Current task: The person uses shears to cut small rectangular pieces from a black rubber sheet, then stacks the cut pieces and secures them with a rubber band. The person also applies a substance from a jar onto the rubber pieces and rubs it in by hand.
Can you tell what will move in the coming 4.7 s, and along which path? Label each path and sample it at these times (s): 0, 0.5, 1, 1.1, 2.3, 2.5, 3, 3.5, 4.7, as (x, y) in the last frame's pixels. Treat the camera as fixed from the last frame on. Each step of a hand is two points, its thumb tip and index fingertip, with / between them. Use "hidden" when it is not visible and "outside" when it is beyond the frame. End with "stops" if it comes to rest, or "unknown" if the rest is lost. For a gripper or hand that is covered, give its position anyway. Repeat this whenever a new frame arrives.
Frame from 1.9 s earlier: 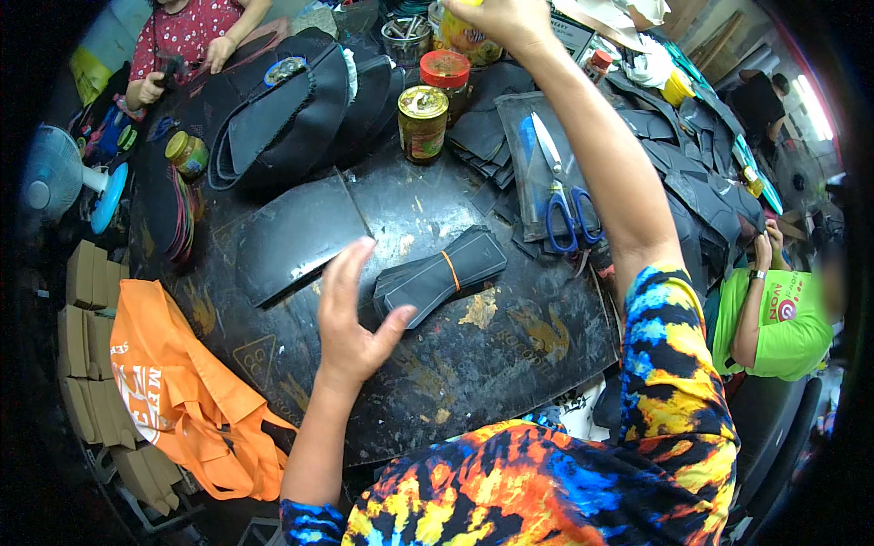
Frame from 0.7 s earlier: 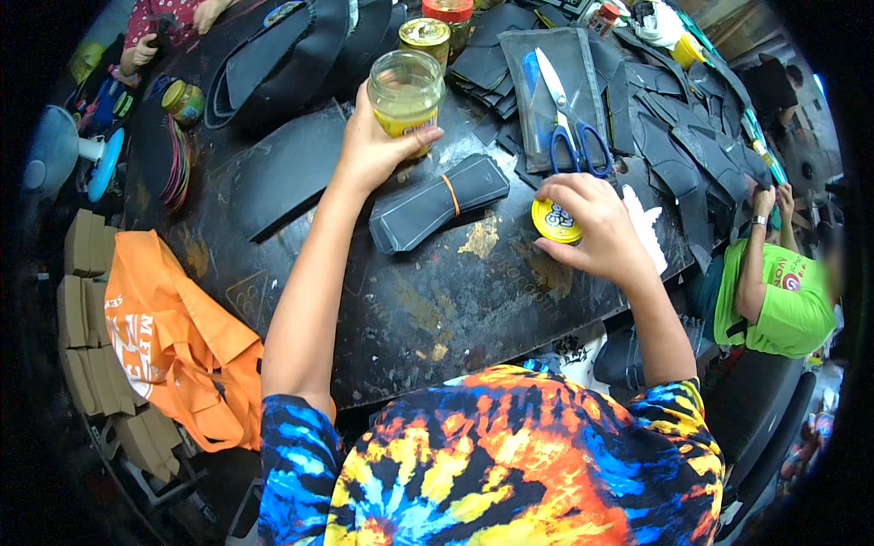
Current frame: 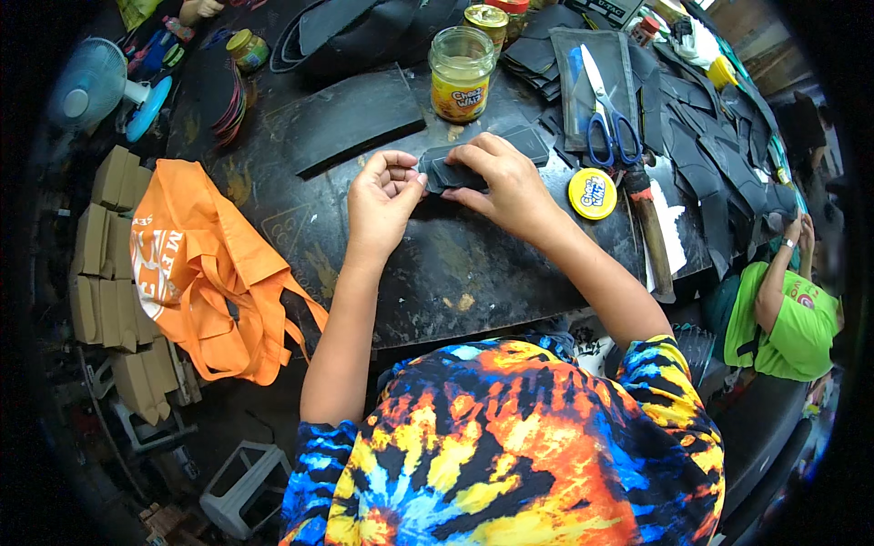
rubber-banded bundle of black pieces: (471, 162) (459, 171) (475, 160) (477, 162) (427, 170) (319, 215) stops
black rubber piece: hidden hidden hidden hidden (594, 167) (518, 171) (484, 166) (474, 179) (480, 174)
left hand: (422, 176)/(412, 159) (421, 169)/(419, 153) (428, 168)/(433, 158) (426, 174)/(434, 159) (423, 185)/(400, 171) (323, 228)/(306, 211) (441, 201)/(426, 152) (453, 212)/(455, 180) (449, 215)/(453, 192)
right hand: (452, 192)/(454, 161) (469, 167)/(467, 157) (454, 195)/(460, 167) (455, 198)/(459, 167) (596, 125)/(574, 99) (522, 147)/(512, 132) (525, 212)/(540, 167) (493, 123)/(498, 62) (509, 195)/(511, 155)

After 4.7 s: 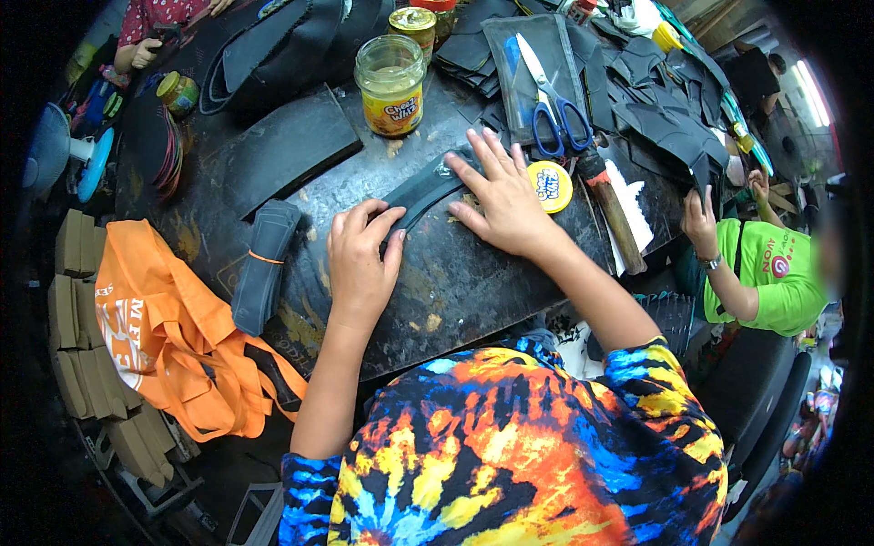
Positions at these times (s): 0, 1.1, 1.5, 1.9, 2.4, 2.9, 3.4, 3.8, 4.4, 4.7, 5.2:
black rubber piece: (425, 190) (416, 194) (411, 197) (407, 203) (419, 192) (414, 196) (418, 197) (418, 193) (425, 180) (430, 180) (276, 145)
left hand: (399, 236)/(400, 212) (383, 256)/(387, 226) (385, 260)/(386, 230) (339, 245)/(332, 226) (334, 244)/(326, 226) (335, 244)/(329, 223) (322, 237)/(321, 217) (343, 203)/(344, 178) (410, 203)/(409, 180) (400, 202)/(404, 186) (264, 143)/(262, 125)
right hand: (459, 205)/(455, 163) (439, 232)/(462, 166) (440, 233)/(431, 163) (414, 262)/(404, 180) (403, 284)/(372, 226) (407, 278)/(427, 187) (402, 285)/(388, 203) (420, 278)/(407, 244) (477, 182)/(478, 157) (406, 115)/(407, 55) (378, 44)/(411, 12)

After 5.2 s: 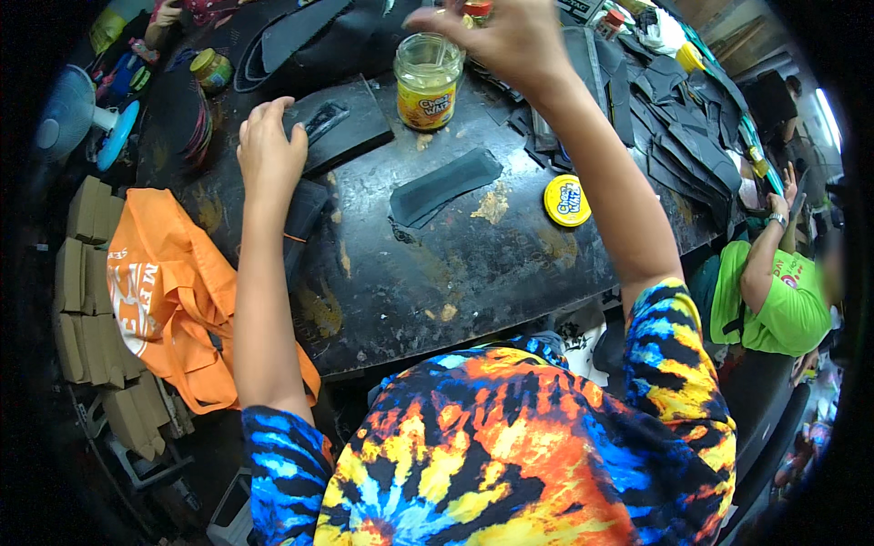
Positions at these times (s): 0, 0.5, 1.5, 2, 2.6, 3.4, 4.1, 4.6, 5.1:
black rubber piece: (444, 184) (444, 184) (444, 188) (442, 186) (439, 187) (434, 188) (448, 176) (437, 160) (237, 177)
left hand: (296, 125)/(295, 108) (400, 217)/(416, 201) (349, 201)/(356, 187) (350, 202)/(359, 187) (351, 202)/(360, 186) (367, 167)/(382, 148) (424, 188)/(425, 151) (402, 166)/(409, 145) (220, 185)/(211, 162)
right hand: (421, 38)/(453, 12) (465, 214)/(474, 160) (419, 270)/(395, 208) (451, 256)/(486, 176) unknown

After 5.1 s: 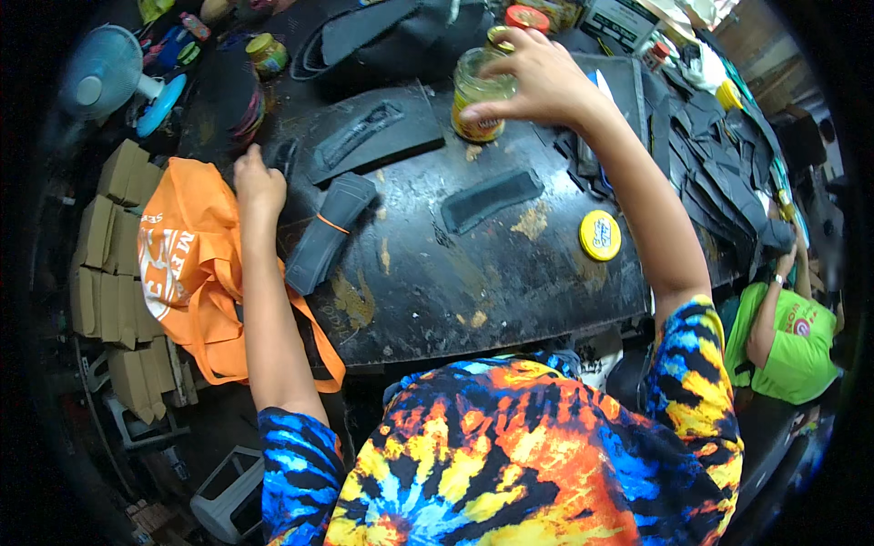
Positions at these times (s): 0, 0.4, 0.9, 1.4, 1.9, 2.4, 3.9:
black rubber piece: (283, 161) (283, 181) stops
left hand: (265, 166)/(258, 143) (393, 196)/(412, 179) (419, 226)/(443, 211) (413, 220)/(436, 207) (403, 212)/(425, 200) (400, 207)/(417, 202) (437, 187)/(445, 161)
right hand: (471, 126)/(492, 70) (476, 49)/(510, 31) (518, 216)/(529, 170) (495, 243)/(514, 167) (460, 274)/(449, 198) (524, 229)/(542, 176) (485, 267)/(484, 230)

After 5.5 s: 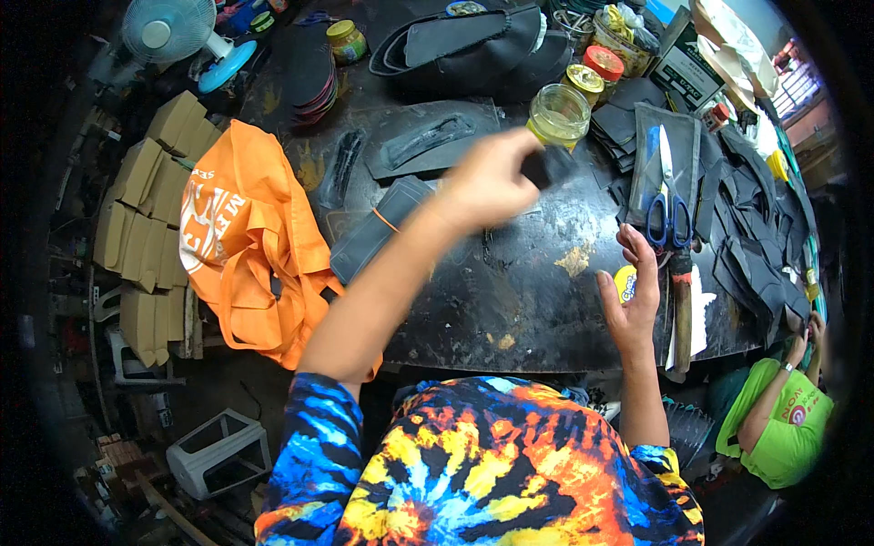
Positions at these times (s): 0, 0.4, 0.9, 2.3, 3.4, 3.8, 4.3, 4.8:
rubber-banded bundle of black pieces: (378, 228) (378, 228) (378, 228) (394, 219) (393, 232) (367, 239) stops
black rubber piece: (544, 167) (400, 132) (422, 115) (410, 133) stops
black rubber piece: hidden hidden hidden hidden (439, 195) (589, 196) (557, 245) (538, 237)
left hand: (526, 179)/(541, 153) (394, 138)/(410, 132) (416, 118)/(428, 97) (405, 236)/(382, 185) (399, 245)/(382, 210) (446, 244)/(450, 210) (530, 261)/(546, 215) (509, 255)/(513, 217)
right hand: (601, 275)/(627, 233) (580, 288)/(609, 244) (576, 292)/(602, 247) (501, 240)/(500, 181) (466, 187)/(463, 129) (584, 225)/(591, 176) (552, 167)/(570, 106) (567, 94)/(601, 85)

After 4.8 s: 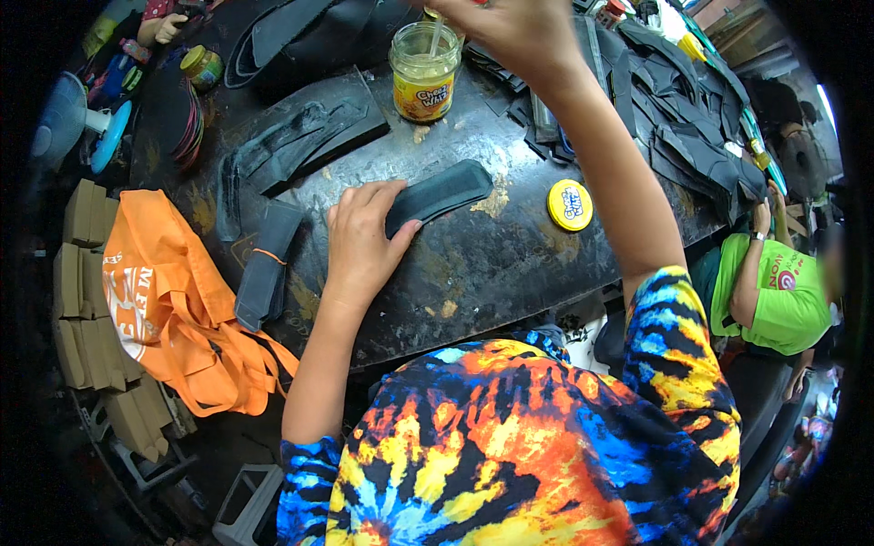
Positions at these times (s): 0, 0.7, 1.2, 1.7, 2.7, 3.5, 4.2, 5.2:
black rubber piece: (437, 192) (444, 187) (432, 193) (428, 197) (431, 192) (429, 197) (442, 184) (348, 166)
thin stack of black rubber pieces: hidden hidden hidden hidden hidden hidden (454, 203) (430, 198)
left hand: (413, 223)/(402, 182) (421, 219)/(416, 193) (389, 233)/(390, 212) (379, 234)/(389, 221) (340, 221)/(344, 209) (331, 216)/(337, 204) (430, 199)/(426, 174) (356, 229)/(375, 211)
right hand: (404, 32)/(447, 8) (466, 228)/(489, 169) (455, 250)/(479, 175) (438, 254)/(446, 174) (418, 309)/(391, 235) (405, 287)/(401, 201) (481, 240)/(480, 201) (430, 13)/outside

